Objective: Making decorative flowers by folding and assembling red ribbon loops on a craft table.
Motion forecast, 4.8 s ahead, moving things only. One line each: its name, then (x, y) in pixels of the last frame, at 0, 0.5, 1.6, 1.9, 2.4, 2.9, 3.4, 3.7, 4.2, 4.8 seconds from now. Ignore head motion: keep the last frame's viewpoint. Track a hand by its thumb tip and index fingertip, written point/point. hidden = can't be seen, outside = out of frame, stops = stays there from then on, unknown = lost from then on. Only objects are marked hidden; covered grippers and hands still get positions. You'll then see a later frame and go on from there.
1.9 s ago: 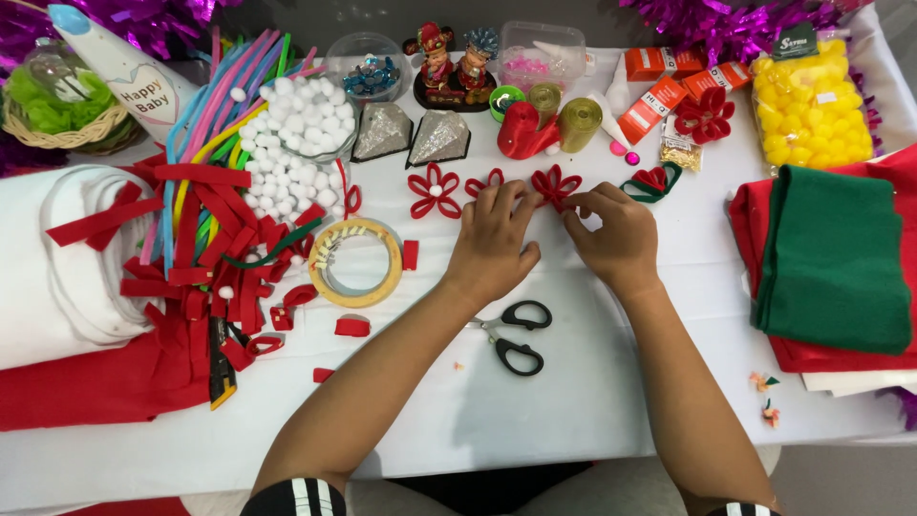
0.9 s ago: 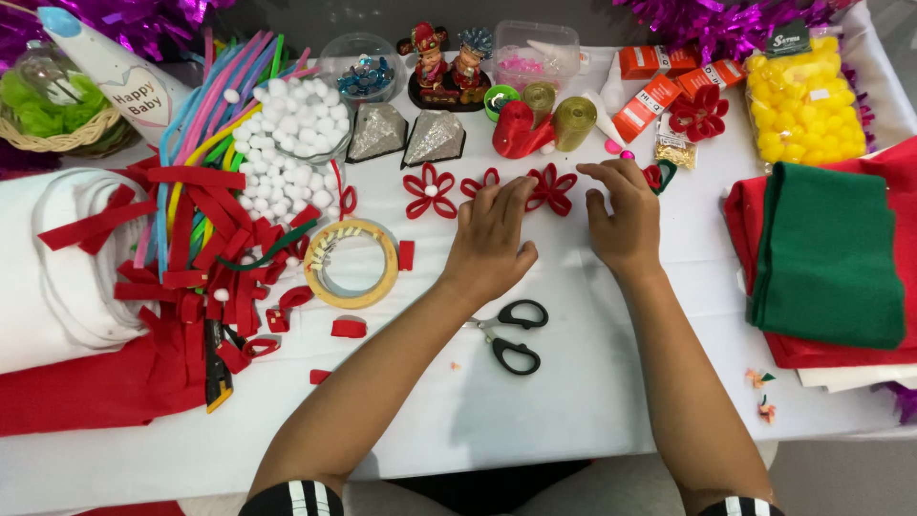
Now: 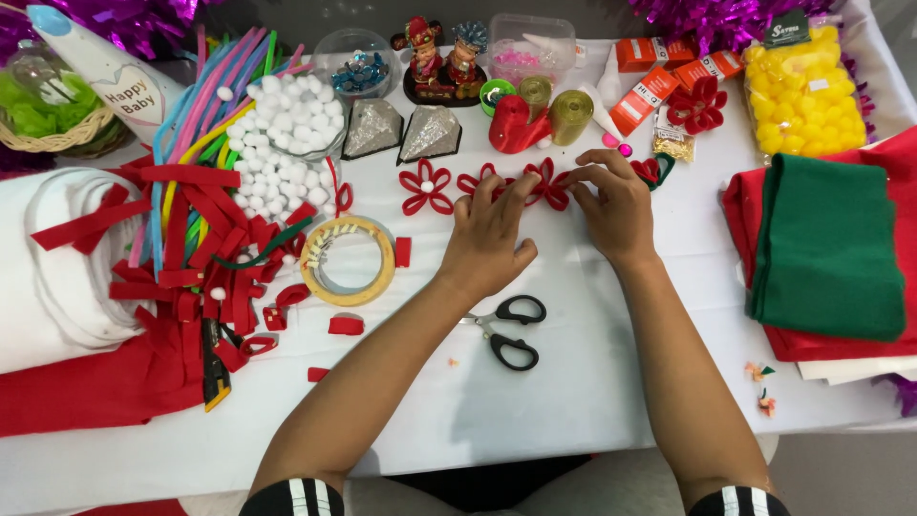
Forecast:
left hand: (522, 242)/(533, 176) (521, 242)/(534, 178) (514, 238)/(533, 184) (505, 210)/(526, 196) (510, 229)/(525, 164) (509, 230)/(524, 170) (511, 212)/(527, 171) (511, 198)/(522, 191) (513, 191)/(516, 200) (524, 200)/(523, 200)
right hand: (576, 182)/(569, 182) (575, 189)/(565, 163) (572, 185)/(564, 169) (582, 191)/(573, 172) (533, 201)/(540, 160) (531, 207)/(534, 165) (561, 206)/(561, 186) (562, 203)/(563, 190) stops

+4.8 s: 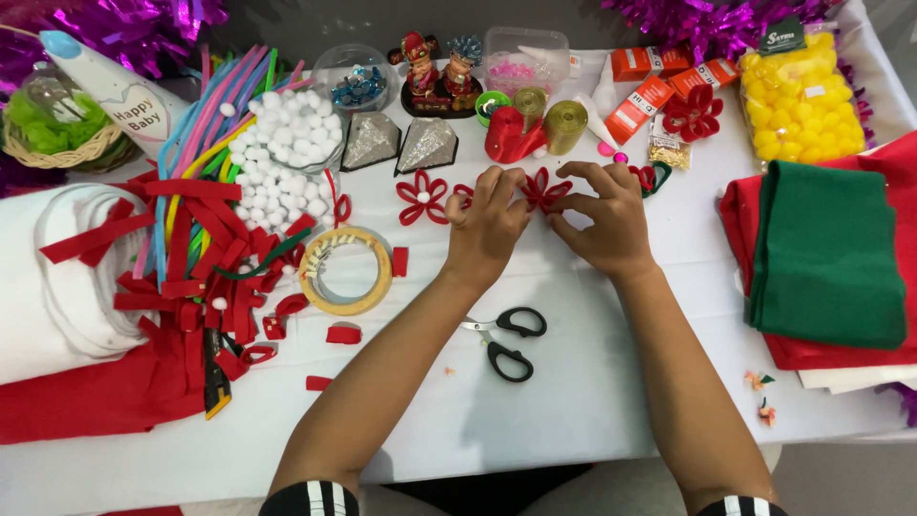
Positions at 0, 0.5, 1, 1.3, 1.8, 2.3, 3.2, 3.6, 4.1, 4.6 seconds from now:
right hand: (553, 209)/(556, 207) (544, 212)/(543, 198) (545, 211)/(542, 198) (582, 194)/(566, 176) (568, 191)/(563, 176) (579, 197)/(555, 190) (572, 196)/(562, 177) (537, 183)/(525, 174) (335, 215)/(329, 228) (326, 211)/(310, 210)

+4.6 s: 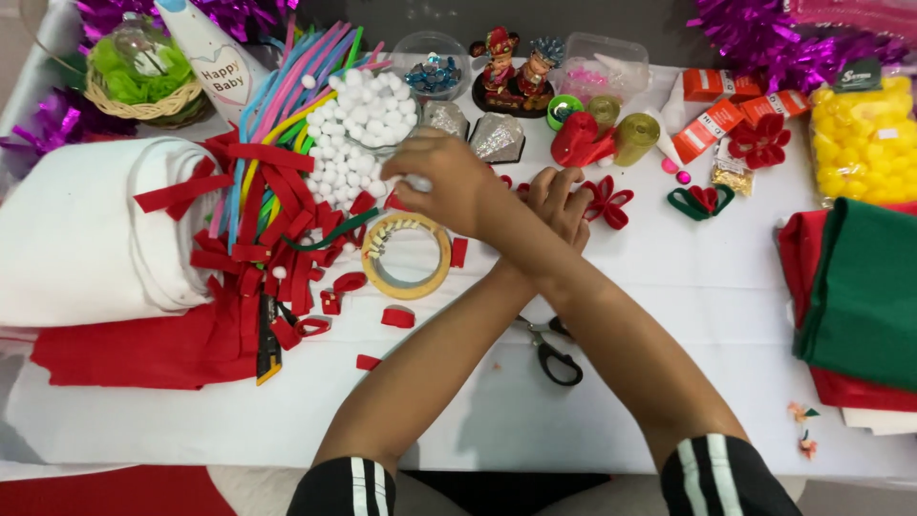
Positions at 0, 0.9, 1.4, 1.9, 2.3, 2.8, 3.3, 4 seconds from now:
small white pom-pom: (391, 179) (615, 197) stops
left hand: (582, 221)/(584, 202) (581, 224)/(584, 208) (577, 223)/(582, 204) (579, 223)/(582, 206) (579, 223)/(582, 206) (575, 220)/(583, 201) (558, 198)/(586, 194) (541, 192)/(584, 170)
right hand: (401, 187)/(387, 185) (620, 198)/(611, 190) (625, 198)/(618, 190) (620, 196)/(615, 194) (628, 191)/(622, 190) (628, 196)/(623, 195) (702, 179)/(678, 169) (579, 360)/(571, 297)

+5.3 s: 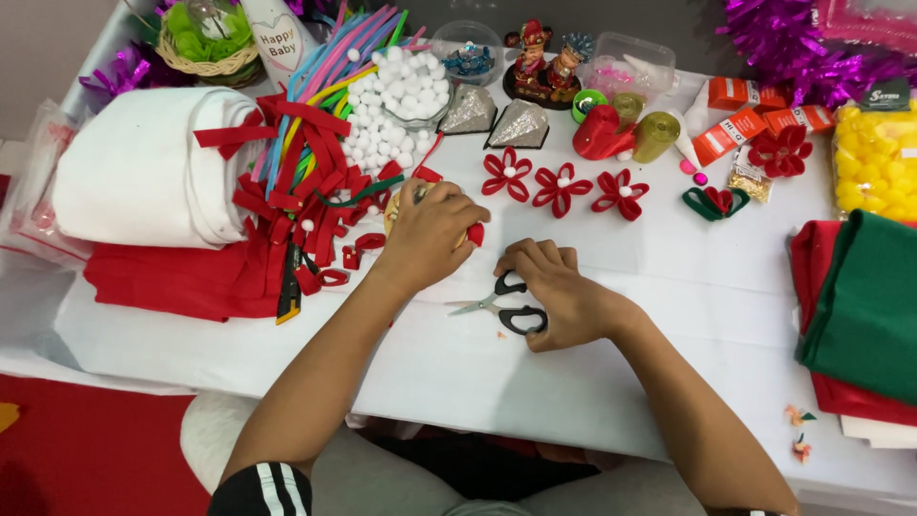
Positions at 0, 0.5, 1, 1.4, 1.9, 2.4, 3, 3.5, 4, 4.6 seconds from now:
red ribbon loop: (474, 234) (473, 238) (478, 238) (495, 258) (499, 267) (503, 272) (504, 252) stops
left hand: (469, 245)/(483, 220) (471, 246)/(473, 242) (491, 248)/(477, 230) (510, 257)/(487, 255) (515, 266)/(490, 265) (512, 267)/(495, 269) (509, 259)/(494, 239) (516, 265)/(503, 239) stops
right hand: (537, 339)/(502, 276) (552, 329)/(515, 282) (526, 306)/(516, 263) (506, 266)/(516, 255) (508, 269)/(516, 267) (507, 269)/(518, 271) (525, 255)/(522, 254) (521, 256)/(521, 261) (520, 253)/(522, 260) (523, 253)/(518, 252)

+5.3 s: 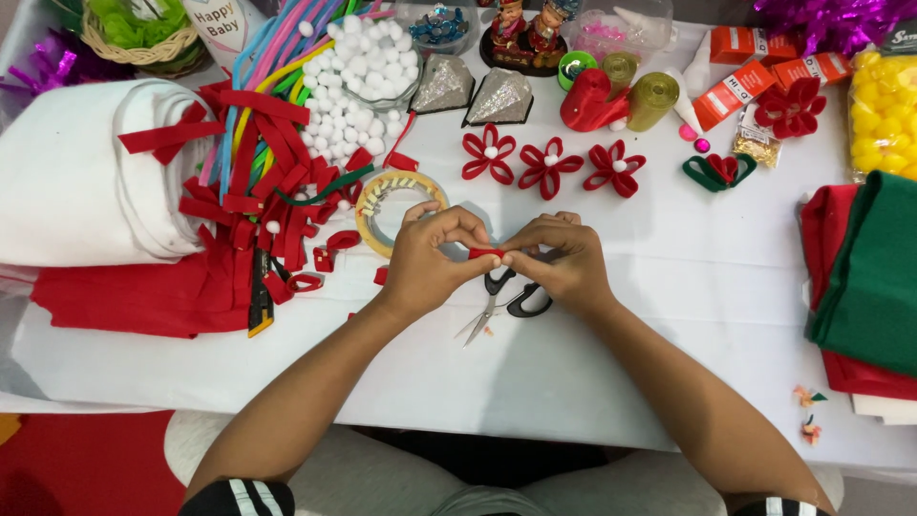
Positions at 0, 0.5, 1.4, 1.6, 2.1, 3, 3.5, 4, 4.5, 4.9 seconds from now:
left hand: (500, 258)/(485, 244) (503, 259)/(483, 251) (499, 254)/(488, 245) (494, 249)/(484, 237) (495, 250)/(487, 235) (491, 244)/(484, 234) (488, 242)/(482, 232) (476, 240)/(482, 240) (476, 245)/(479, 245) (481, 250)/(479, 249)
right hand: (504, 256)/(505, 251) (502, 255)/(503, 251) (510, 242)/(512, 250) (528, 232)/(514, 235) (510, 244)/(512, 245) (508, 243)/(511, 242) (505, 247)/(507, 243) (507, 263)/(506, 241) (502, 251)/(500, 240) (499, 250)/(499, 249)

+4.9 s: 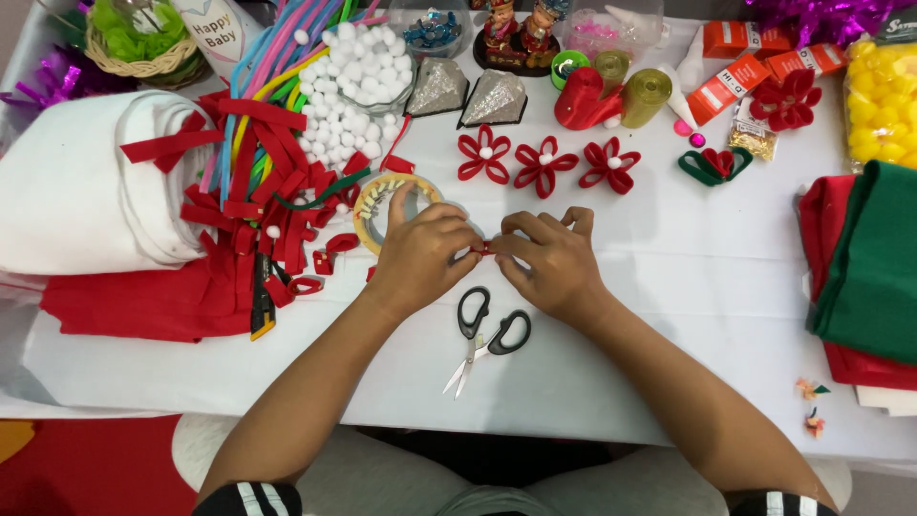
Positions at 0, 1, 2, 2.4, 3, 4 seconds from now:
short red ribbon strip: hidden hidden hidden (329, 132) (341, 139) (496, 257)
long red ribbon strip: (264, 112) (264, 112) (264, 112) (335, 93) (279, 125) (279, 125)
left hand: (480, 250)/(478, 249) (476, 242)/(474, 238) (286, 162)/(269, 162) (320, 147)/(318, 137) (341, 157)/(347, 143) (501, 266)/(499, 226)

